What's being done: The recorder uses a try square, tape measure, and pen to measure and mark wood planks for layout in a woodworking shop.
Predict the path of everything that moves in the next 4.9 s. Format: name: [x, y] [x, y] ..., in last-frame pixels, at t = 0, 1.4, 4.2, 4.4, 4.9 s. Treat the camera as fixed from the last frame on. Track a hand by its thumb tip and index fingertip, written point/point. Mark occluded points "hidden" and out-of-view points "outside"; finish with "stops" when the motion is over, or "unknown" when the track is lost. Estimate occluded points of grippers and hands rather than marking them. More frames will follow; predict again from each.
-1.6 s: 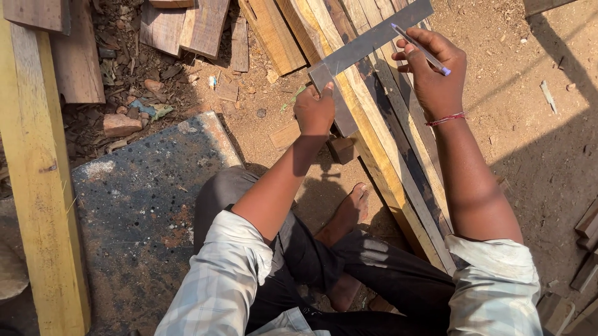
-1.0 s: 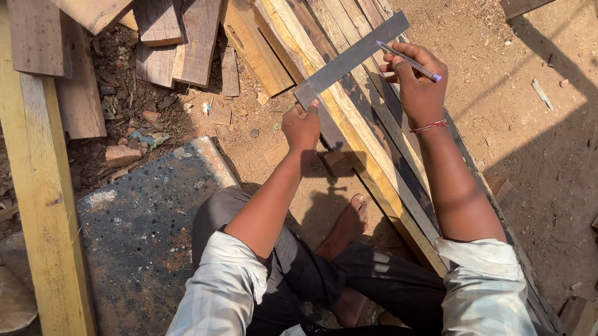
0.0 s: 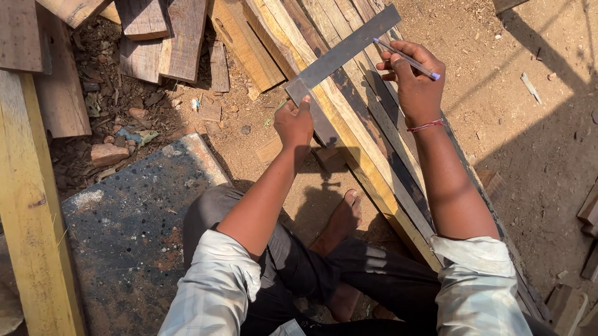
metal try square: [323, 67] [323, 76] [318, 87] stops
ballpoint pen with blue ends: [406, 59] [348, 42] hidden [355, 38] [393, 42]
left hand: [308, 99]/[290, 103] [318, 97]/[311, 112] [304, 116]/[292, 127] [307, 116]/[292, 120] [309, 115]/[298, 123]
right hand: [396, 55]/[391, 43] [332, 49]/[334, 56] unknown

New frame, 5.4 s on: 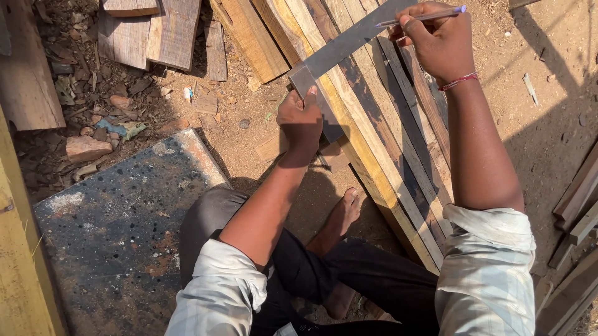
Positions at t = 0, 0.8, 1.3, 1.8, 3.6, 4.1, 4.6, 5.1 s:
metal try square: [328, 57] [326, 57] [318, 59] [315, 69] [320, 62] [319, 64] [320, 58] [351, 31]
ballpoint pen with blue ends: [422, 17] [412, 20] [355, 32] [337, 34] hidden hidden hidden [295, 49]
left hand: [312, 86]/[305, 100] [312, 87]/[304, 105] [307, 86]/[298, 97] [311, 91]/[293, 97] [305, 95]/[299, 115] [304, 95]/[305, 110] [306, 90]/[294, 97] [305, 94]/[306, 101]
right hand: [406, 16]/[399, 19] [395, 19]/[389, 23] [338, 34]/[335, 36] [323, 41]/[324, 45] unknown

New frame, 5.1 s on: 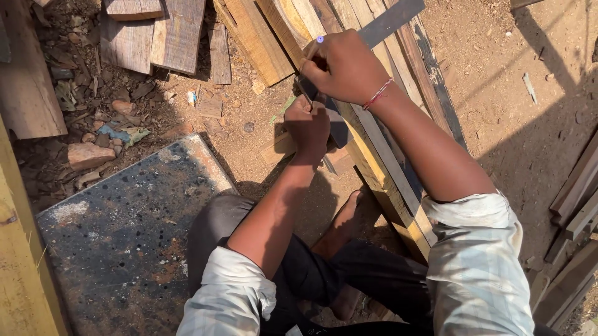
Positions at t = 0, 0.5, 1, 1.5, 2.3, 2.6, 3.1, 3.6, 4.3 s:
metal try square: [369, 35] [334, 64] [347, 63] [370, 77] [482, 191] [496, 230] [491, 247] [526, 305] [523, 213]
ballpoint pen with blue ends: [312, 53] [358, 23] [429, 64] [512, 111] [506, 290] [496, 226] [488, 226] [478, 226] [463, 213]
long pale and grey plank with blackened edge: [448, 107] [448, 107] [448, 107] [448, 107] [448, 107] [448, 107] [542, 261] [521, 245] [450, 217]
left hand: [319, 98]/[319, 105] [324, 91]/[319, 112] [326, 97]/[324, 116] [348, 106]/[343, 117] [425, 188]/[429, 201] [455, 214]/[438, 227] [462, 221]/[443, 228] [502, 260]/[480, 258] [492, 228]/[484, 223]
right hand: [309, 64]/[323, 64] [343, 31]/[344, 38] unknown

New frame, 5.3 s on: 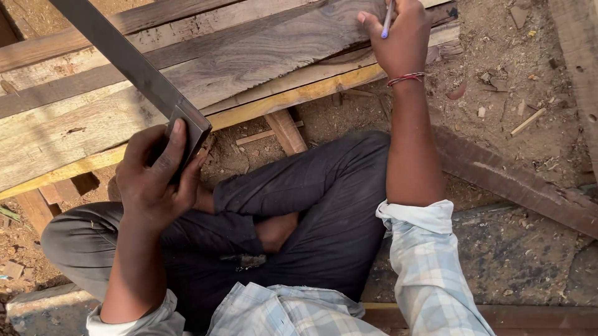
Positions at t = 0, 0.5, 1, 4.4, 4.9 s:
metal try square: [149, 82] [199, 70] [203, 72] [269, 78] [268, 76]
ballpoint pen with blue ends: [388, 17] [356, 40] [378, 50] hidden hidden
left hand: [205, 155]/[187, 124] [224, 137]/[215, 97] [215, 138]/[205, 94] [253, 123]/[264, 100] [251, 121]/[262, 98]
right hand: [359, 17]/[386, 16] [346, 62]/[378, 47] [370, 83]/[377, 59] unknown

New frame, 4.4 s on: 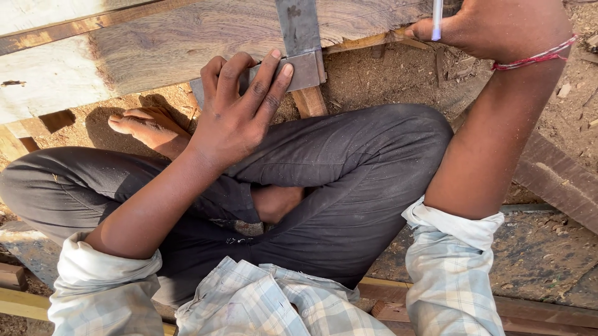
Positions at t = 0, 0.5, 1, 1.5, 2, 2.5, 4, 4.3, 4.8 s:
metal try square: [299, 34] [298, 31] [300, 31] [309, 27] [308, 22] [306, 17] [308, 19] [311, 8] outside
ballpoint pen with blue ends: hidden hidden [441, 14] outside [386, 2] [374, 56] [405, 19] [367, 22] [427, 43]
long pale and grey plank with blackened edge: hidden hidden [66, 72] [52, 73] stops
left hand: [272, 91]/[288, 66] [270, 89]/[286, 64] [264, 87]/[286, 65] [272, 97]/[293, 71] [273, 86]/[275, 72] [268, 91]/[277, 67] [273, 85]/[287, 54] [275, 91]/[295, 59] [281, 100]/[302, 64]

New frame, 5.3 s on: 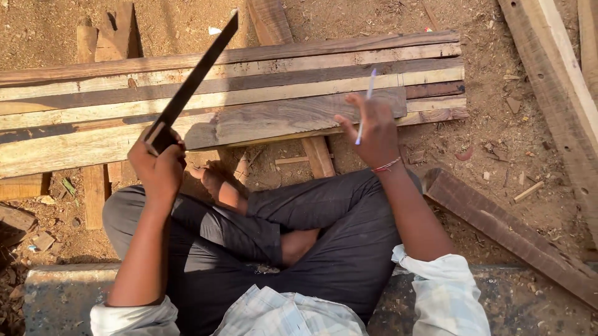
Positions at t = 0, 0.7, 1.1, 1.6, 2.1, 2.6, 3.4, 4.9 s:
metal try square: [182, 95] [126, 135] [183, 114] [195, 97] [192, 97] [188, 85] [226, 88] [237, 86]
ballpoint pen with blue ends: [366, 106] [266, 109] [392, 101] [370, 101] [239, 50] [373, 53] [320, 101] hidden
long pale and grey plank with blackened edge: [131, 142] [194, 135] [408, 100] [426, 100] [306, 71] [290, 90] [201, 108] [260, 105]
left hand: [176, 145]/[178, 138] [129, 196]/[129, 193] [172, 168]/[167, 159] [210, 180]/[203, 147] [209, 171]/[201, 141] [193, 158]/[189, 129] [217, 149]/[226, 127] [244, 137]/[238, 92]
right hand: [334, 121]/[344, 99] [262, 153]/[253, 107] [372, 142]/[376, 88] [361, 132]/[354, 94] [233, 101]/[232, 64] [337, 109]/[361, 44] [309, 146]/[316, 98] unknown

